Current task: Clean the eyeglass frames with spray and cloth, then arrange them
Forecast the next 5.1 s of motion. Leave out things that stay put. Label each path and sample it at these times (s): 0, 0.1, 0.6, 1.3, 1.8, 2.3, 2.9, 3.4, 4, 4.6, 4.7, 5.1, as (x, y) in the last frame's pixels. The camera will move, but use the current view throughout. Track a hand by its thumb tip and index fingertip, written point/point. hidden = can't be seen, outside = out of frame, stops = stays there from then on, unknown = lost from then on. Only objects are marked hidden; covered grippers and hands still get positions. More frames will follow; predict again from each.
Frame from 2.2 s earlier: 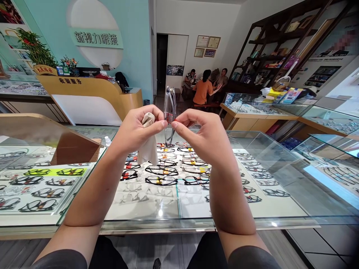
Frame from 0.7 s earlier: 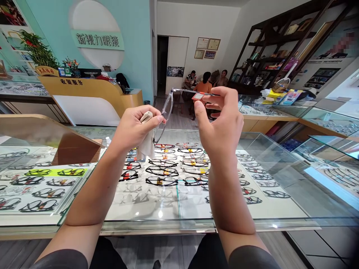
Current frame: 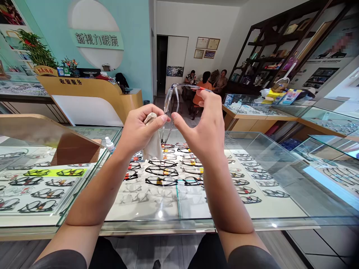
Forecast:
clear-framed eyeglasses: (170, 114) (171, 112) (157, 95) (165, 102) (177, 102) (179, 128) (178, 129) (178, 129) (162, 142) (152, 149) (151, 149) (163, 144)
beige cleaning cloth: (152, 142) (153, 142) (153, 137) (152, 144) hidden (121, 169) (113, 167) stops
small white spray bottle: (110, 145) (110, 145) (110, 145) (110, 145) (110, 145) (110, 145) (97, 142) (102, 141) hidden (116, 180) (115, 183) (140, 170)
left hand: (171, 116)/(162, 123) (171, 115)/(164, 121) (158, 102)/(154, 108) (169, 110)/(161, 114) (145, 116)/(139, 121) (133, 140)/(130, 145) (114, 136)/(107, 128) (117, 134)/(114, 133) (119, 124)/(132, 149) (143, 136)/(144, 154) (143, 136)/(144, 154) (155, 146)/(148, 162)
right hand: (176, 114)/(191, 86) (181, 115)/(191, 86) (188, 123)/(184, 106) (158, 124)/(156, 111) (166, 121)/(164, 109) (170, 141)/(169, 134) (170, 143)/(171, 136) (170, 143)/(171, 136) (157, 151)/(157, 149) (149, 163)/(145, 160) (150, 161)/(146, 158) (158, 149)/(155, 144)

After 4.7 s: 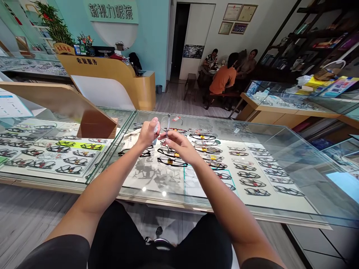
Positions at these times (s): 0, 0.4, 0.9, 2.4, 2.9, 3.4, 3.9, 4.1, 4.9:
clear-framed eyeglasses: (166, 129) (177, 125) (180, 123) (180, 123) (181, 123) (180, 123) (178, 124) (178, 124) (182, 120)
beige cleaning cloth: (132, 137) (132, 137) (132, 137) (140, 138) (142, 132) hidden (164, 136) (170, 137) (176, 139)
small white spray bottle: (155, 130) (166, 133) hidden (130, 122) stops
left hand: (159, 115)/(158, 134) (170, 127)/(161, 142) unknown
right hand: (165, 140)/(160, 138) (173, 130)/(169, 126) (176, 128)/(171, 125) (177, 128)/(172, 124) (178, 127)/(173, 124) (177, 127)/(172, 124) (175, 130)/(170, 126) (174, 130)/(169, 126) (176, 129)/(172, 122)

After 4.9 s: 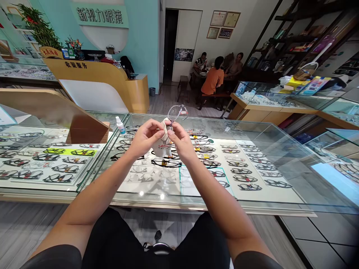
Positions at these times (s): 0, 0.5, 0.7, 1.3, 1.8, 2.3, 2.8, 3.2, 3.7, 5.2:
clear-framed eyeglasses: (173, 122) (171, 123) (171, 122) (171, 122) (169, 123) (169, 125) (172, 125) (170, 125) (174, 123) (164, 133)
beige cleaning cloth: (163, 140) (159, 144) (162, 143) (163, 143) (162, 142) (165, 141) (168, 145) (168, 143) (170, 142) (158, 139)
left hand: (166, 131)/(160, 131) (168, 134)/(166, 139) (168, 134)/(168, 138) (169, 137)/(167, 138) (169, 137)/(169, 139) (172, 138)/(169, 133) (168, 137)/(171, 140) (173, 141)/(171, 135) (163, 127)/(169, 134) (164, 135)/(165, 130)
right hand: (167, 131)/(164, 124) (166, 133)/(161, 125) (167, 133)/(161, 125) (168, 133)/(164, 128) (167, 134)/(161, 128) (168, 129)/(160, 131) (171, 128)/(166, 131) (170, 128)/(164, 129) (173, 127)/(167, 128) (167, 136)/(164, 142)

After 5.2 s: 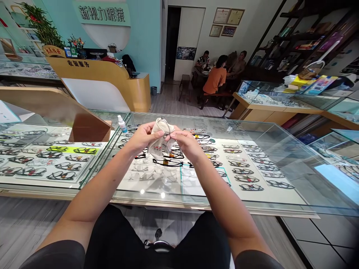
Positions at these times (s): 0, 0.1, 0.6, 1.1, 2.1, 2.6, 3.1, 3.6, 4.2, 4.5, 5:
left hand: (165, 133)/(167, 129) (166, 134)/(167, 127) (169, 136)/(166, 129) (170, 132)/(164, 131) (163, 129)/(163, 129) (169, 136)/(164, 132) (162, 123)/(159, 134) (168, 136)/(165, 128) (162, 126)/(162, 130) (170, 133)/(163, 129) (156, 119)/(156, 127)
right hand: (169, 135)/(165, 141) (169, 135)/(165, 141) (167, 137)/(164, 142) (165, 137)/(163, 144) (168, 134)/(165, 142) (166, 136)/(164, 145) (164, 139)/(162, 147) (168, 135)/(166, 143) (168, 134)/(165, 142) (166, 135)/(164, 144) (166, 134)/(161, 142)

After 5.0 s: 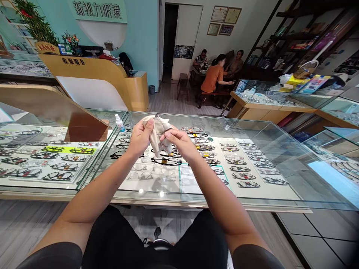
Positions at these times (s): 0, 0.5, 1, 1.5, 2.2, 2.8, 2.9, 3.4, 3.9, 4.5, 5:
clear-framed eyeglasses: (164, 131) (177, 122) (179, 121) (168, 129) (168, 127) (176, 65) (177, 61) (177, 69) (177, 67) (177, 69) (177, 70)
beige cleaning cloth: (158, 134) (142, 126) (139, 131) (138, 135) stops
left hand: (155, 118)/(154, 126) (141, 110)/(137, 118) (139, 122)/(138, 125) (157, 128)/(153, 111) (164, 132)/(155, 116) (167, 82)/(139, 58) (168, 76)/(138, 50) (165, 82)/(143, 54) (169, 77)/(143, 53) (170, 79)/(146, 55) (162, 81)/(145, 60)
right hand: (164, 133)/(160, 141) (180, 119)/(175, 128) (182, 119)/(178, 127) (174, 127)/(172, 138) (182, 120)/(179, 121) (189, 86)/(207, 53) (194, 78)/(212, 49) (195, 85)/(210, 69) (199, 84)/(208, 66) (197, 87)/(204, 70) (201, 87)/(206, 63)

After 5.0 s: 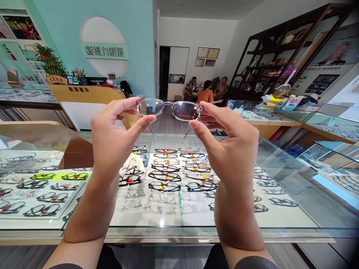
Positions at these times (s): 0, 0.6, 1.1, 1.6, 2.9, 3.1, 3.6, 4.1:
clear-framed eyeglasses: (170, 108) (171, 109) (171, 109) (168, 108) (172, 110) (172, 110) (174, 111) (177, 112)
left hand: (157, 116)/(143, 100) (157, 119)/(142, 100) (157, 118)/(143, 101) (159, 118)/(139, 98) (169, 121)/(132, 92) (169, 119)/(133, 90) (170, 120)/(138, 90) (176, 124)/(146, 91)
right hand: (191, 122)/(193, 103) (193, 122)/(192, 104) (194, 121)/(192, 105) (193, 122)/(191, 105) (215, 108)/(202, 102) (213, 108)/(200, 101) (212, 110)/(196, 95) (206, 111)/(196, 97)

